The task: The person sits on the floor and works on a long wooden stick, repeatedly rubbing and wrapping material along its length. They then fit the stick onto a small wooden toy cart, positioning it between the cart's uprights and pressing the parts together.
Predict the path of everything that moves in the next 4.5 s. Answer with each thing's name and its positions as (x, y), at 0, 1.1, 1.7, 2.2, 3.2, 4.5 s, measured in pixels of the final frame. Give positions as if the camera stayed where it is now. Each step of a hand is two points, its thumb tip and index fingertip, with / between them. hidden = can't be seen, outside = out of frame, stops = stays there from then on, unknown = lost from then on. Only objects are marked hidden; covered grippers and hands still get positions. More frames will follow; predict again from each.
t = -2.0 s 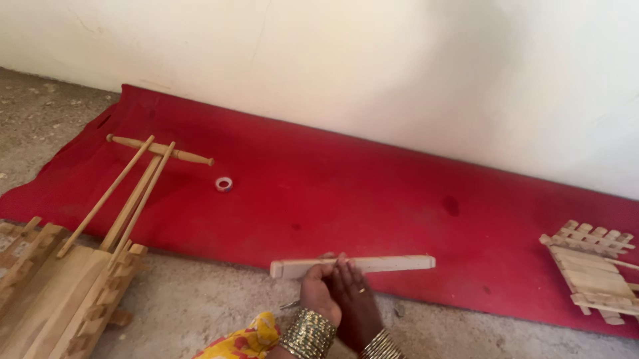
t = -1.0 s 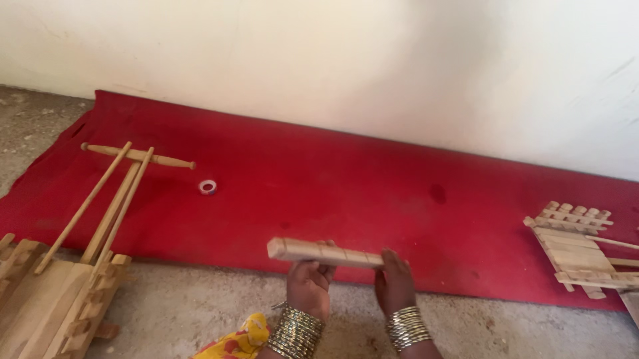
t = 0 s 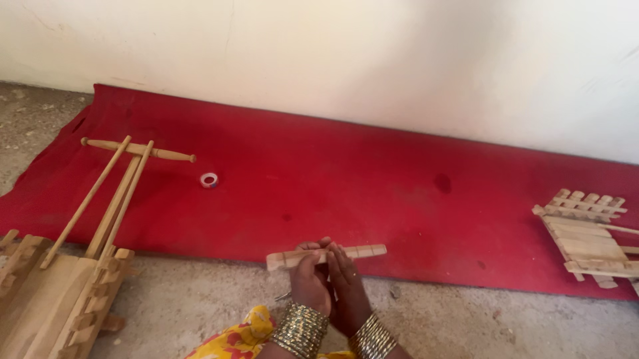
left hand: (316, 253)/(317, 249) (329, 248)/(328, 245) (330, 241)/(330, 240) (325, 256)/(320, 244) (332, 256)/(329, 245) (326, 239)/(328, 240)
right hand: (333, 278)/(340, 249) (356, 272)/(361, 245) (359, 273)/(363, 246) (365, 278)/(367, 251) (355, 274)/(365, 247) (361, 262)/(362, 245)

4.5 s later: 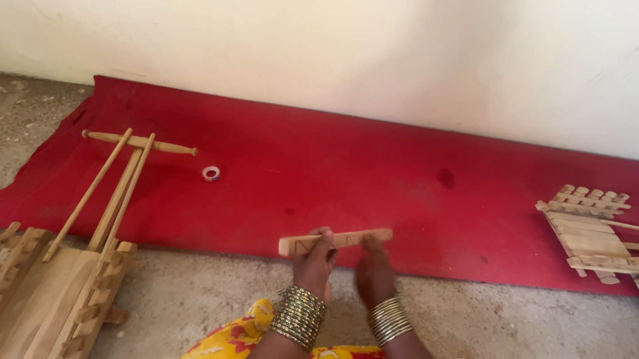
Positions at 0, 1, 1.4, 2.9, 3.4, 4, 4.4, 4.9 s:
long wooden stick with notched ends: (335, 240) (334, 248) (331, 247) (330, 249) (334, 245) (316, 234) (312, 221) (329, 230)
left hand: (328, 234)/(330, 234) (331, 245)/(330, 240) (324, 241)/(324, 239) (317, 236)/(320, 237) (335, 236)/(336, 239) (276, 220)/(286, 212) (308, 228)/(322, 227) (320, 240)/(331, 236)
right hand: (363, 257)/(364, 240) (356, 270)/(366, 240) (344, 273)/(344, 242) (349, 265)/(345, 241) (356, 262)/(362, 235) (382, 274)/(388, 254) (357, 303)/(359, 271) (329, 316)/(342, 272)

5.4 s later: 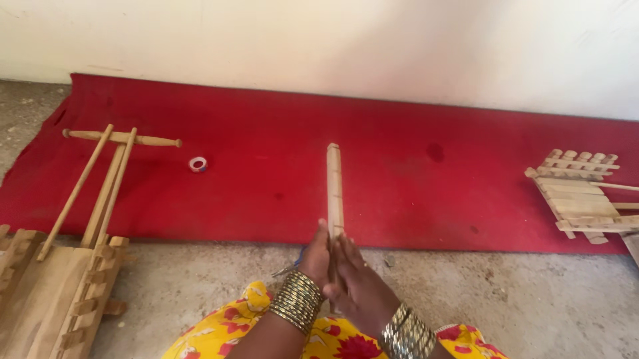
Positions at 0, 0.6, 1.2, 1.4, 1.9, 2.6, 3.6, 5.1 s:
long wooden stick with notched ends: (336, 227) (352, 236) (358, 243) (335, 228) (341, 230) (361, 230) (340, 220) (322, 211)
left hand: (317, 224)/(345, 240) (326, 229)/(354, 235) (338, 231)/(371, 242) (315, 221)/(345, 233) (331, 225)/(355, 228) (354, 232)/(370, 243) (328, 223)/(348, 221) (315, 214)/(328, 223)
right hand: (324, 291)/(338, 245) (335, 275)/(352, 229) (342, 266)/(353, 226) (339, 281)/(338, 236) (341, 286)/(343, 238) (356, 270)/(363, 223) (356, 278)/(346, 233) (341, 311)/(325, 262)

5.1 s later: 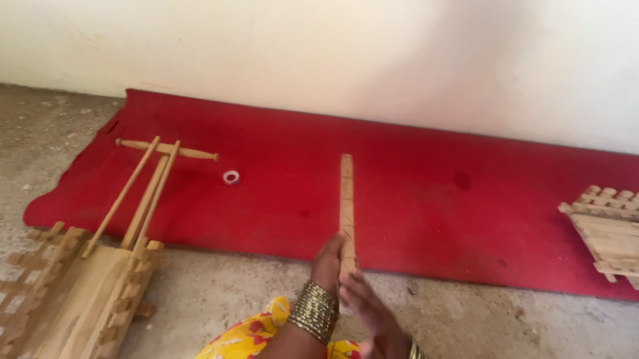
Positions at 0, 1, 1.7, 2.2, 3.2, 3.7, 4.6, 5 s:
long wooden stick with notched ends: (346, 231) (367, 239) (368, 240) (374, 249) (371, 252) (381, 263) (370, 249) (376, 249)
left hand: (339, 233)/(351, 244) (355, 242)/(377, 247) (354, 241)/(370, 258) (362, 248)/(384, 255) (358, 252)/(377, 263) (375, 264)/(389, 272) (360, 250)/(375, 251) (369, 249)/(382, 248)
right hand: (361, 335)/(347, 284) (374, 295)/(369, 255) (379, 325)/(357, 272) (376, 299)/(360, 266) (383, 286)/(367, 254) (384, 287)/(362, 259) (382, 264)/(380, 248) (383, 270)/(386, 243)

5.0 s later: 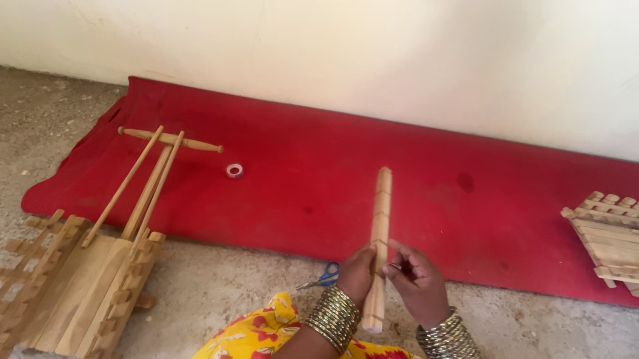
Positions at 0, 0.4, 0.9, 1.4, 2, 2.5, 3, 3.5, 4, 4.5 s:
long wooden stick with notched ends: (378, 247) (388, 248) (372, 247) (344, 238) (358, 245) (373, 253) (356, 241) (348, 236) (395, 265) (366, 243)
left hand: (371, 248)/(383, 247) (375, 246)/(394, 253) (361, 242)/(380, 252) (333, 224)/(352, 237) (355, 238)/(368, 250) (364, 248)/(381, 254) (344, 241)/(363, 250) (339, 232)/(356, 245) (391, 264)/(395, 268) (357, 242)/(377, 252)
right hand: (385, 268)/(389, 242) (390, 265)/(390, 252) (393, 299)/(374, 257) (389, 317)/(357, 275) (382, 299)/(363, 260) (375, 291)/(371, 251) (385, 302)/(359, 266) (381, 300)/(357, 261) (402, 277)/(391, 242) (390, 291)/(373, 251)

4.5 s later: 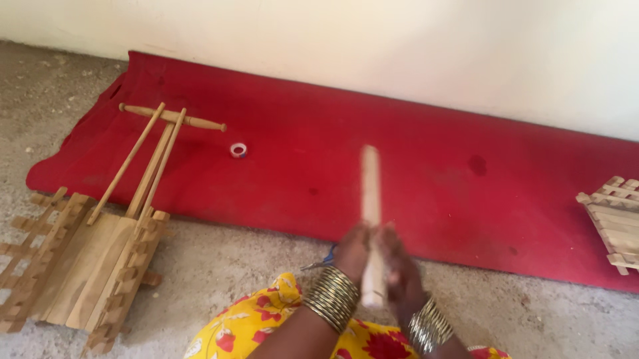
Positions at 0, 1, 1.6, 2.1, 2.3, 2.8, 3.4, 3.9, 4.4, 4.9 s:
long wooden stick with notched ends: (371, 225) (389, 244) (386, 240) (342, 212) (373, 229) (352, 213) (360, 217) (393, 244) (369, 224) (345, 212)
left hand: (362, 224)/(382, 234) (383, 241)/(394, 250) (385, 239)/(390, 239) (338, 209)/(354, 224) (364, 226)/(387, 234) (343, 209)/(357, 223) (349, 215)/(367, 228) (383, 237)/(400, 249) (355, 227)/(377, 235) (335, 207)/(352, 218)
right hand: (395, 274)/(378, 234) (397, 263)/(390, 226) (394, 266)/(386, 229) (386, 293)/(364, 248) (390, 279)/(375, 236) (385, 294)/(363, 248) (377, 298)/(362, 253) (397, 262)/(389, 227) (389, 264)/(370, 232) (376, 276)/(357, 242)

